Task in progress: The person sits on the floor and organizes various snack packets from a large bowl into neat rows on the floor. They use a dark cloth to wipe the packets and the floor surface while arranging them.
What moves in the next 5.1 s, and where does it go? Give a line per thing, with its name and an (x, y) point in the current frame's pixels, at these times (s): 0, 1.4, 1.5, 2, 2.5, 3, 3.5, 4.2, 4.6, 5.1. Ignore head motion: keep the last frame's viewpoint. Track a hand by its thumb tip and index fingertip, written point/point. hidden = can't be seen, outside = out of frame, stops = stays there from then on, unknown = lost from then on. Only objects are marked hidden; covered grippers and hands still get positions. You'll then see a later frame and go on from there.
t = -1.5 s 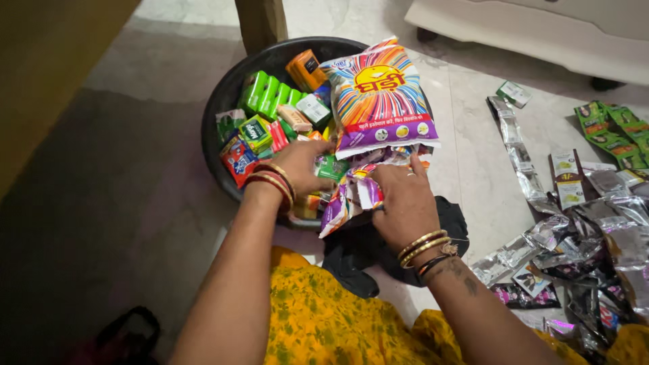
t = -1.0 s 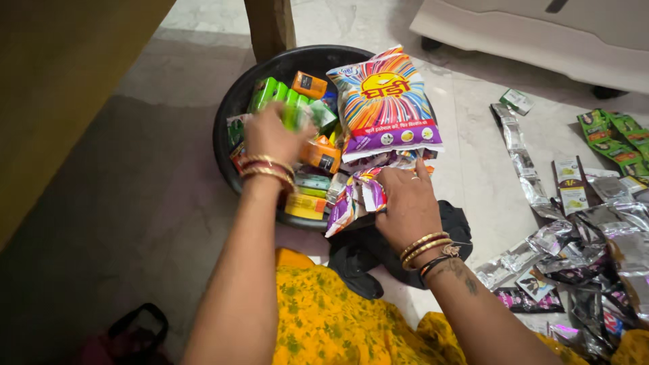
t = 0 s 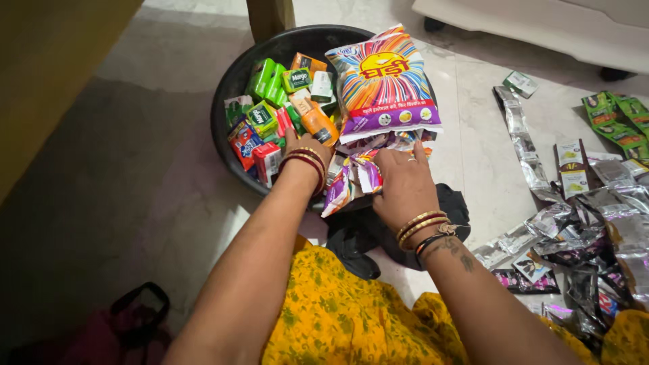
yellow soap multipack: hidden (318, 189) (323, 168) (310, 102) (324, 116) stops
dish bar pack with green scrub pad: hidden (319, 158) (308, 132) (270, 76) (285, 94) stops
red and white soap bar: hidden hidden hidden (311, 193) (300, 148) (290, 107) (280, 69) (326, 51) stops
orange soap pack: (319, 126) (326, 154) stops
small purple striped detergent packets: (354, 179) (368, 181) (371, 180) (372, 179) (372, 178) (377, 177) (376, 181) (371, 183) stops
left hand: (317, 172)/(325, 153) (330, 191)/(321, 171) (331, 148)/(330, 144) (299, 71)/(256, 75) (336, 197)/(309, 164) (355, 203)/(316, 175) (311, 72)/(280, 66) (452, 162)/(457, 114) (449, 191)/(475, 151) (454, 205)/(470, 164)
right hand: (382, 190)/(380, 166) (397, 182)/(388, 161) (400, 180)/(393, 162) (401, 181)/(395, 160) (383, 176)/(394, 162) (396, 181)/(396, 161) (404, 185)/(398, 161) (463, 161)/(481, 131) (472, 194)/(505, 158) (484, 196)/(520, 177)

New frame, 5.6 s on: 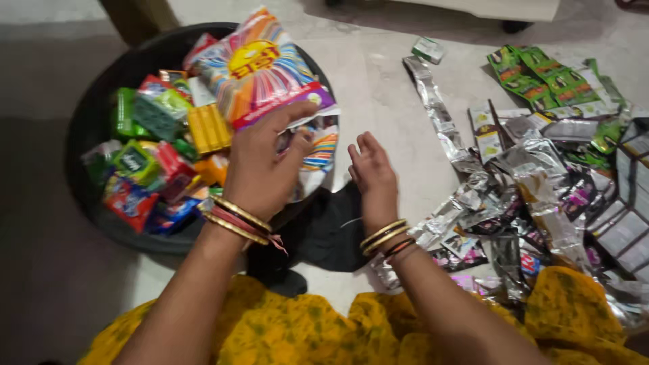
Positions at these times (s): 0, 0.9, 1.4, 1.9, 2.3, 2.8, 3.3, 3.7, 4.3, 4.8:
black cloth: (324, 231) (324, 231) (324, 231) (324, 231) (324, 231) (324, 231) (295, 229) (295, 229) (336, 236) (442, 210)
blue Rin soap bar: (530, 264) (530, 264) (530, 264) (530, 264) (530, 264) (530, 264) hidden hidden hidden (608, 194)
green soap bar with white label: hidden hidden (160, 61) (167, 47) stops
small purple striped detergent packets: (254, 194) (249, 193) (187, 165) (224, 216) (219, 199) (236, 212) stops
left hand: (303, 137)/(307, 111) (225, 169)/(221, 165) (131, 96)/(136, 102) (223, 181)/(215, 179) (200, 177)/(201, 177) (211, 139)/(210, 134) (391, 218)/(386, 183) (379, 232)/(383, 205) (426, 202)/(414, 184) (481, 166)/(463, 150)
right hand: (368, 154)/(367, 134) (258, 219)/(240, 152) (203, 159)/(214, 130) (232, 216)/(240, 190) (263, 176)/(257, 159) (305, 180)/(300, 162) (540, 212)/(549, 193) (526, 212)/(547, 210) (506, 253)/(542, 212) (595, 179)/(569, 164)

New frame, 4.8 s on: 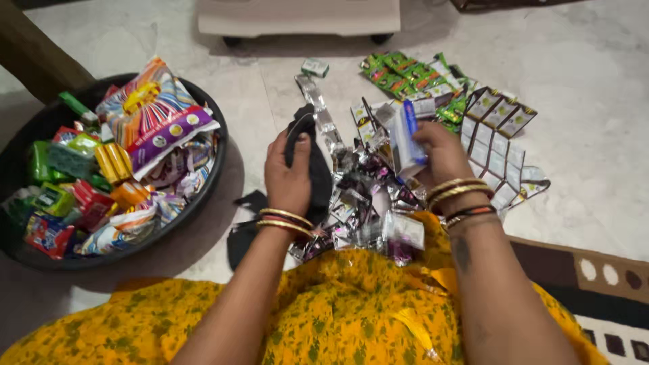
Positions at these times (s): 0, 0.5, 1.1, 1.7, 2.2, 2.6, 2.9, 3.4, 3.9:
black cloth: (309, 182) (388, 106) (365, 121) (356, 140) (340, 137) (361, 120) (364, 105) (353, 122) (334, 178)
blue Rin soap bar: (408, 140) (410, 154) (392, 158) (373, 166) (361, 172) (382, 129) (381, 134) (378, 141) (371, 135)
left hand: (304, 137)/(299, 129) (401, 91)/(397, 63) (370, 83)/(360, 85) (365, 129)/(349, 100) (337, 87)/(335, 106) (373, 140)/(371, 110) (393, 127)/(389, 91) (367, 103)/(345, 105) (332, 121)/(330, 131)
right hand: (418, 132)/(404, 126) (443, 109)/(380, 97) (391, 133)/(366, 112) (376, 135)/(364, 127) (367, 139)/(343, 157) (406, 117)/(368, 118) (417, 108)/(362, 108) (392, 128)/(366, 136) (380, 125)/(375, 126)

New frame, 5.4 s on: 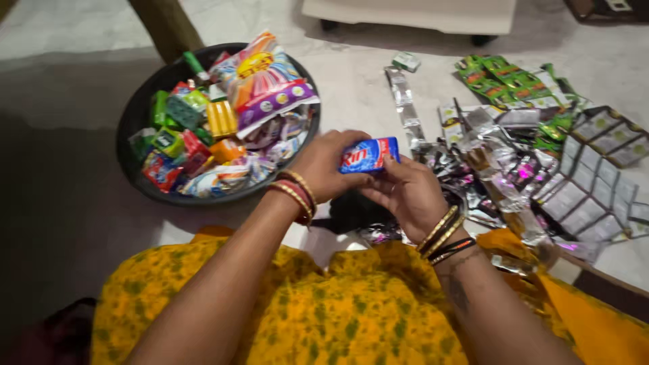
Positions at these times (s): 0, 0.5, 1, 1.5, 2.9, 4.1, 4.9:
black cloth: (355, 211) (355, 211) (355, 211) (388, 188) (400, 98) (396, 101) (389, 133)
blue Rin soap bar: (369, 155) (217, 143) (219, 152) stops
green and white soap box: (406, 62) (406, 62) (406, 62) (406, 62) (406, 62) (420, 64) (470, 73)
left hand: (364, 178)/(364, 139) (221, 140)/(193, 118) (354, 153)/(356, 136) (417, 251)/(416, 175) (400, 84)/(379, 75) (396, 84)/(378, 79) (387, 113)/(367, 118)
right hand: (388, 156)/(373, 156) (313, 145)/(310, 138) (481, 158)/(476, 151) (475, 237)/(504, 175) (488, 69)/(497, 63) (413, 87)/(422, 69) (481, 63)/(473, 59)

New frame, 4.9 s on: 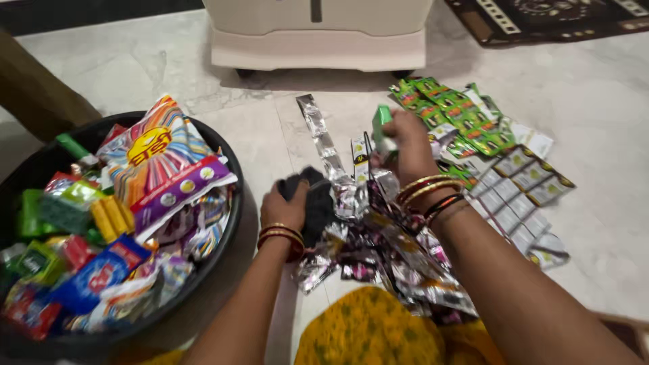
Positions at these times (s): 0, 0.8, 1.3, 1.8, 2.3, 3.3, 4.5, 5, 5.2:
black cloth: (312, 206) (445, 224) (381, 190) (473, 226) (426, 198) (396, 251) (42, 264) (270, 211) (284, 209)
green and white soap box: (383, 130) (388, 164) (393, 192) (411, 203) (432, 214) (410, 213) hidden (121, 259) (121, 259)
left hand: (307, 179)/(288, 183) (459, 243)/(440, 190) (400, 166)/(358, 168) (488, 234)/(443, 188) (442, 191)/(398, 179) (413, 225)/(379, 209) (12, 209)/(42, 192) (235, 174)/(252, 167) (258, 182)/(287, 187)
right hand: (391, 124)/(384, 116) (488, 194)/(413, 187) (421, 212)/(399, 180) (478, 180)/(433, 169) (476, 190)/(436, 182) (433, 189)/(403, 213) (201, 216)/(202, 206) (390, 153)/(392, 145) (392, 139)/(397, 124)

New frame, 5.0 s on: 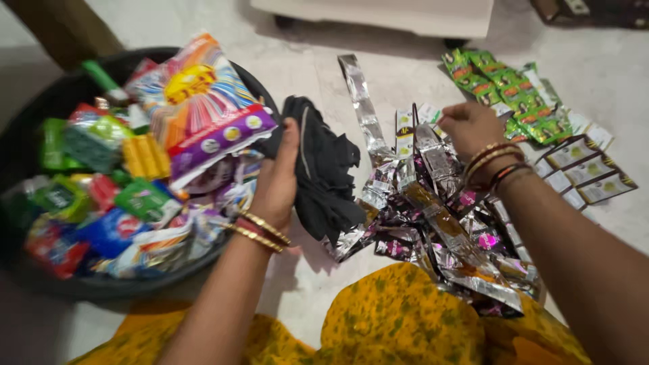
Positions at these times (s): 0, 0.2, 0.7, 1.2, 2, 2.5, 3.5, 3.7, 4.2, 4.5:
black cloth: (320, 170) (327, 174) (331, 181) (384, 203) (522, 261) (537, 238) (455, 245) (487, 234) (518, 194) (558, 193)
green and white soap box: (434, 117) (434, 117) (429, 104) (459, 176) (512, 213) (507, 212) (498, 209) (509, 197) (550, 201) hidden
left hand: (284, 122)/(297, 119) (302, 137)/(331, 148) (311, 146)/(333, 151) (391, 163)/(385, 152) (546, 271)/(516, 227) (545, 269)/(542, 220) (480, 186)/(464, 183) (526, 204)/(499, 189) (561, 205)/(496, 175) (595, 227)/(546, 178)
right hand: (445, 124)/(446, 117) (443, 110)/(452, 94) (424, 110)/(440, 93) (467, 155)/(453, 159) (586, 188)/(489, 174) (608, 194)/(497, 164) (548, 177)/(493, 154) (573, 169)/(518, 146) outside/(542, 130) (628, 185)/(518, 158)

